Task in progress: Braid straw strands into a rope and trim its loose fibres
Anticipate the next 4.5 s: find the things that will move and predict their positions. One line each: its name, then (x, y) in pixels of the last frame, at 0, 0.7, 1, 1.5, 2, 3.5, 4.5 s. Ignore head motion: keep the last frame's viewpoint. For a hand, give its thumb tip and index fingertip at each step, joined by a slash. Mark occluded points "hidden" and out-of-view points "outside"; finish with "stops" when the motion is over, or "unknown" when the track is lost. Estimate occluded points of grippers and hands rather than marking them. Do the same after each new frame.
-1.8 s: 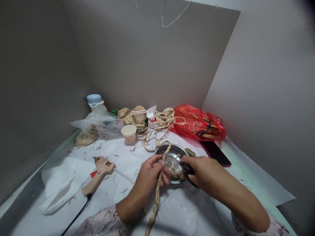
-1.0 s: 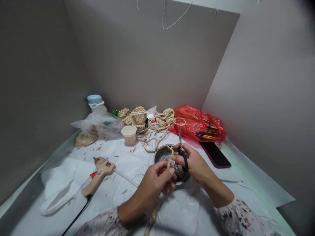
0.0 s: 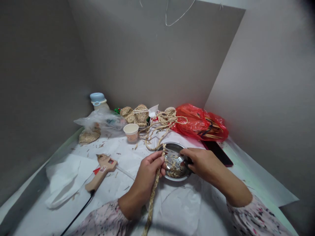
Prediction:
braided straw rope: (161, 163) (162, 162) (163, 162) (164, 162) (164, 161) (168, 160) (169, 161)
left hand: (167, 157)/(168, 156) (169, 158)/(168, 159) (170, 159)/(169, 161) (170, 161)/(169, 153) (169, 161)/(169, 152) (170, 165)/(171, 156) (171, 166)/(177, 161)
right hand: (191, 164)/(182, 159) (191, 163)/(181, 158) (190, 164)/(181, 158) (190, 161)/(184, 156) (188, 166)/(185, 160) (185, 167)/(182, 163) (184, 170)/(182, 163)

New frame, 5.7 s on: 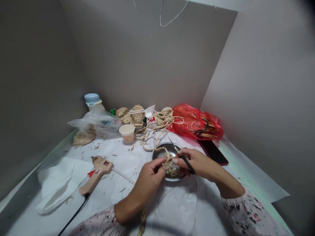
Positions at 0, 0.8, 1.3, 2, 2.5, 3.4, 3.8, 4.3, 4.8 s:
black-handled scissors: (180, 155) (182, 147) (184, 144) (183, 146) (184, 160) (181, 162) (181, 162) (183, 166) (178, 163)
braided straw rope: (167, 159) (169, 162) (171, 162) (168, 161) (162, 156) stops
left hand: (167, 168)/(172, 160) (170, 162)/(172, 169) (171, 171)/(169, 170) (169, 165)/(171, 163) (162, 161)/(164, 158) (162, 162)/(163, 158) (163, 163)/(164, 159) (161, 163)/(162, 158) (162, 162)/(163, 162)
right hand: (173, 163)/(177, 163) (171, 152)/(175, 146) (175, 148)/(178, 142) (172, 148)/(177, 143) (190, 169)/(182, 164) (191, 169)/(184, 166) (191, 169)/(184, 166) (192, 172)/(185, 167) (188, 169)/(180, 165)

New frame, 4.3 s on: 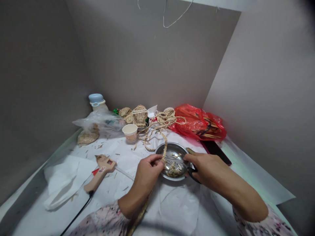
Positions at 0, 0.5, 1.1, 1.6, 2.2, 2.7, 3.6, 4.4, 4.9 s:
black-handled scissors: (186, 165) (180, 162) (181, 161) (187, 163) stops
left hand: (164, 162)/(165, 157) (165, 161)/(165, 161) (164, 162)/(165, 159) (164, 163)/(166, 160) stops

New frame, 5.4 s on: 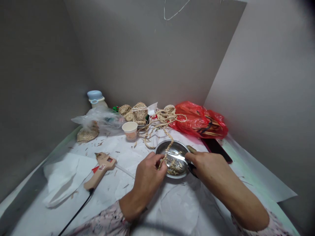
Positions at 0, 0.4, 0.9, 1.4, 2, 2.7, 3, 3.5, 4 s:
black-handled scissors: (185, 159) (189, 159) (182, 160) (182, 160) (189, 142) (181, 152) (185, 164) (182, 167) (181, 169)
braided straw rope: (165, 157) (165, 157) (166, 157) (166, 157) (174, 158) (166, 156) (164, 157) (167, 158) (169, 159)
right hand: (195, 164)/(189, 164) (199, 163)/(192, 164) (192, 163)/(188, 163) (192, 162)/(188, 164) (179, 148)/(180, 140) (180, 163)/(179, 156) (190, 173)/(187, 170) (188, 177)/(185, 172) (181, 177)/(184, 172)

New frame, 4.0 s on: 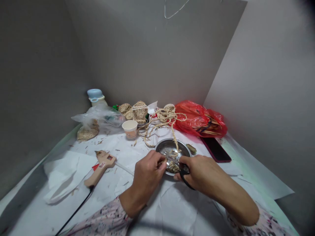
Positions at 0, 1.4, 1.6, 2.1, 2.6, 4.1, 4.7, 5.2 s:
black-handled scissors: (180, 167) (175, 153) (176, 153) (177, 154) (176, 153) (188, 140) stops
braided straw rope: (168, 157) (160, 151) (160, 151) (160, 151) (160, 150) (170, 159) (173, 156) (172, 158)
left hand: (162, 162)/(164, 163) (162, 152)/(160, 154) (163, 153)/(161, 155) (162, 153)/(161, 155) (162, 152)/(160, 154) (168, 164)/(171, 164) (170, 162)/(170, 167) (166, 151)/(172, 158)
right hand: (180, 175)/(183, 170) (181, 160)/(179, 154) (183, 158)/(179, 154) (185, 158)/(178, 154) (182, 159)/(177, 153) (178, 144)/(180, 139) (177, 144)/(179, 141) (178, 146)/(181, 141)

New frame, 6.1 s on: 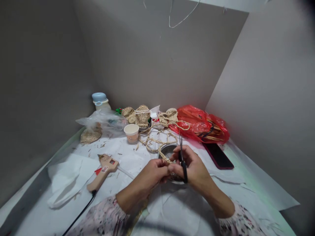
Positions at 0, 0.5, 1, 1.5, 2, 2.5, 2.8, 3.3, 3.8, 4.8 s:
black-handled scissors: (182, 159) (188, 149) (183, 154) (179, 162) (178, 163) (176, 165) (177, 165) (196, 152) (185, 157) (183, 150)
braided straw rope: (167, 161) (171, 157) (167, 157) (163, 155) stops
steel bowl with straw clippings: (175, 163) (175, 163) (175, 163) (175, 163) (175, 163) (175, 163) (175, 163) (178, 168) (167, 169) (168, 169)
left hand: (174, 171)/(173, 173) (171, 162)/(171, 163) (169, 160)/(167, 165) (164, 159)/(163, 164) (166, 161)/(165, 166) (166, 161)/(165, 166) (166, 162)/(164, 167) (165, 160)/(164, 164) (166, 160)/(168, 157) (163, 159)/(165, 158)
right hand: (169, 166)/(174, 154) (177, 154)/(181, 147) (174, 155)/(177, 150) (187, 167)/(178, 161) (187, 169)/(178, 162) (186, 172)/(177, 164) (186, 173)/(177, 164) (189, 153)/(192, 146) (178, 157)/(180, 153) (174, 154)/(176, 147)

